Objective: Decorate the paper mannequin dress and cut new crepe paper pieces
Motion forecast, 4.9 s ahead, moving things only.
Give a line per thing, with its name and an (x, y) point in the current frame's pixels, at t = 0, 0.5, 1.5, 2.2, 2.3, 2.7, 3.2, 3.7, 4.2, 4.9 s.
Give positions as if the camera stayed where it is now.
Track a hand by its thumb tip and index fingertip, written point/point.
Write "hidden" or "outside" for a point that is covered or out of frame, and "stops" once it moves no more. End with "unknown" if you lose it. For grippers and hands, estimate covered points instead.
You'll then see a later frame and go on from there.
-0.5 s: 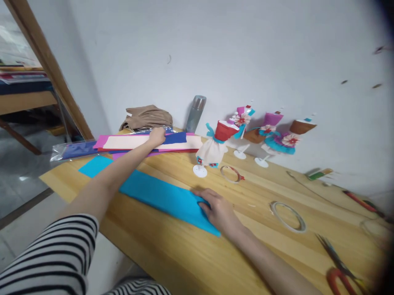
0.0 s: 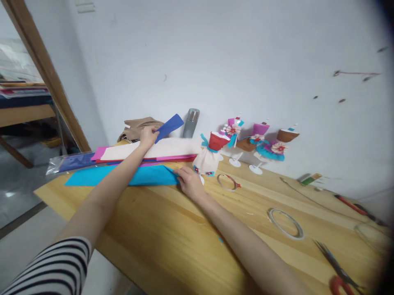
long turquoise crepe paper strip: (126, 176) (122, 173) (132, 167) (134, 164) stops
dark blue crepe paper piece: (167, 128) (179, 108) (204, 213) (203, 218) (200, 224) (202, 213) (197, 211) (197, 203) (196, 201) (199, 195)
left hand: (157, 132)/(157, 132) (165, 122)/(163, 122) (143, 168)/(140, 170) (185, 178)/(177, 185) (177, 170)/(174, 174) unknown
right hand: (178, 175)/(172, 172) (174, 164)/(174, 154) (194, 206)/(197, 209) (193, 209)/(196, 212) (189, 214)/(195, 217) (199, 199)/(197, 201) (203, 201)/(202, 201) (208, 199)/(208, 198) (207, 199)/(207, 199) (204, 199)/(207, 201)

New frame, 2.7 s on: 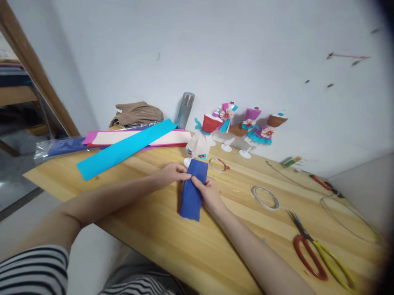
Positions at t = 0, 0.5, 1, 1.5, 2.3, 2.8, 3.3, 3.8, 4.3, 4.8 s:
dark blue crepe paper piece: (194, 190) (189, 188) (190, 181) (189, 179) (192, 173) (203, 173) (194, 170) (179, 181) (180, 186) (183, 183)
right hand: (191, 178)/(190, 180) (195, 179)/(194, 180) (200, 177)/(200, 177) (198, 177)/(199, 178) (196, 178)/(199, 180) (200, 181)/(201, 181) (198, 182)/(196, 181) (193, 189)/(186, 189) (192, 183)/(194, 182) (192, 182)/(193, 178)

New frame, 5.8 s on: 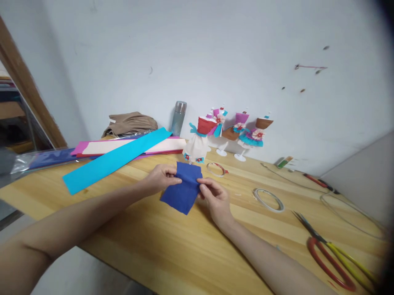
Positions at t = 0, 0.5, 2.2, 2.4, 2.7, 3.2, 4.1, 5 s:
dark blue crepe paper piece: (182, 187) (194, 176) (177, 188) (177, 185) (175, 188) (173, 194) (173, 196) (178, 195)
small tape ring with red patch: (216, 170) (216, 170) (216, 170) (216, 170) (216, 170) (217, 170) (232, 168) (220, 171)
left hand: (185, 182)/(183, 182) (183, 178)/(189, 184) (174, 172)/(170, 171) (172, 171)/(169, 169) (167, 178)/(165, 176) (165, 178)/(165, 178) (166, 178)/(166, 178) (174, 173)/(174, 176)
right hand: (199, 185)/(197, 183) (198, 188)/(203, 171) (189, 189)/(193, 195) (193, 185)/(197, 196) (193, 186)/(201, 198) (224, 178)/(217, 172) (236, 171)/(234, 167) (222, 167)/(216, 167)

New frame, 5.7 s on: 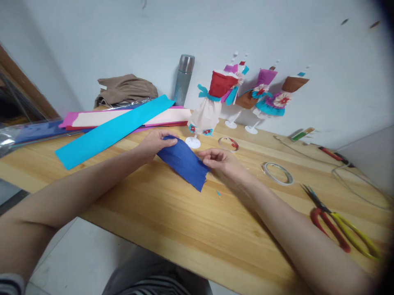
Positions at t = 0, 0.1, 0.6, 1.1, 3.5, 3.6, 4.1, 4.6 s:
dark blue crepe paper piece: (183, 162) (184, 161) (194, 153) (184, 158) (173, 145) (174, 145) stops
left hand: (179, 142)/(179, 140) (182, 144)/(180, 143) (191, 146)/(191, 151) (183, 156)/(179, 157) (176, 140)/(172, 140) unknown
right hand: (201, 160)/(198, 154) (200, 160)/(197, 149) (204, 152)/(208, 154) (200, 167)/(204, 168) (258, 179)/(250, 174) (284, 176)/(273, 170) (260, 167)/(249, 165) (267, 161)/(257, 161)

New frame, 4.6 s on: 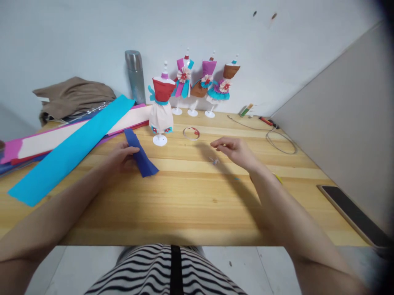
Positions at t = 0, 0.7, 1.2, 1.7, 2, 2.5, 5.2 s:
dark blue crepe paper piece: (141, 153) (171, 146) (175, 145) (178, 147) (179, 151) (172, 161) (146, 150)
red and yellow handled scissors: (261, 170) (261, 170) (261, 170) (261, 170) (261, 170) (261, 170) (197, 161)
left hand: (144, 151)/(145, 151) (172, 136)/(171, 141) (173, 136)/(169, 141) (173, 137)/(170, 138) (171, 139)/(173, 134) (169, 147)/(168, 141) (151, 140)/(151, 139)
right hand: (215, 147)/(210, 148) (182, 142)/(183, 130) (185, 138)/(190, 143) (188, 138)/(189, 137) (190, 140)/(191, 136) (188, 144)/(191, 143) (194, 164)/(188, 159)

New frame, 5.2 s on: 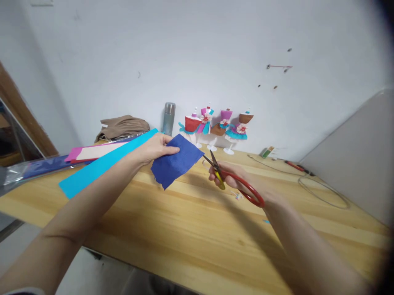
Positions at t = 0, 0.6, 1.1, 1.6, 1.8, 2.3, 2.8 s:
dark blue crepe paper piece: (176, 161) (178, 164) (178, 165) (179, 167) (180, 167) (184, 173) (186, 177)
left hand: (182, 152)/(181, 153) (186, 155)/(185, 155) (185, 156)/(185, 156) (186, 157)/(185, 158) (187, 158)/(185, 159) (190, 163)/(190, 164) (193, 167)/(189, 169)
right hand: (218, 179)/(211, 178) (212, 181)/(213, 179) (210, 183)/(215, 180) (212, 180)/(213, 180) (218, 179)/(213, 182) (218, 180)/(211, 184) (214, 179)/(212, 186)

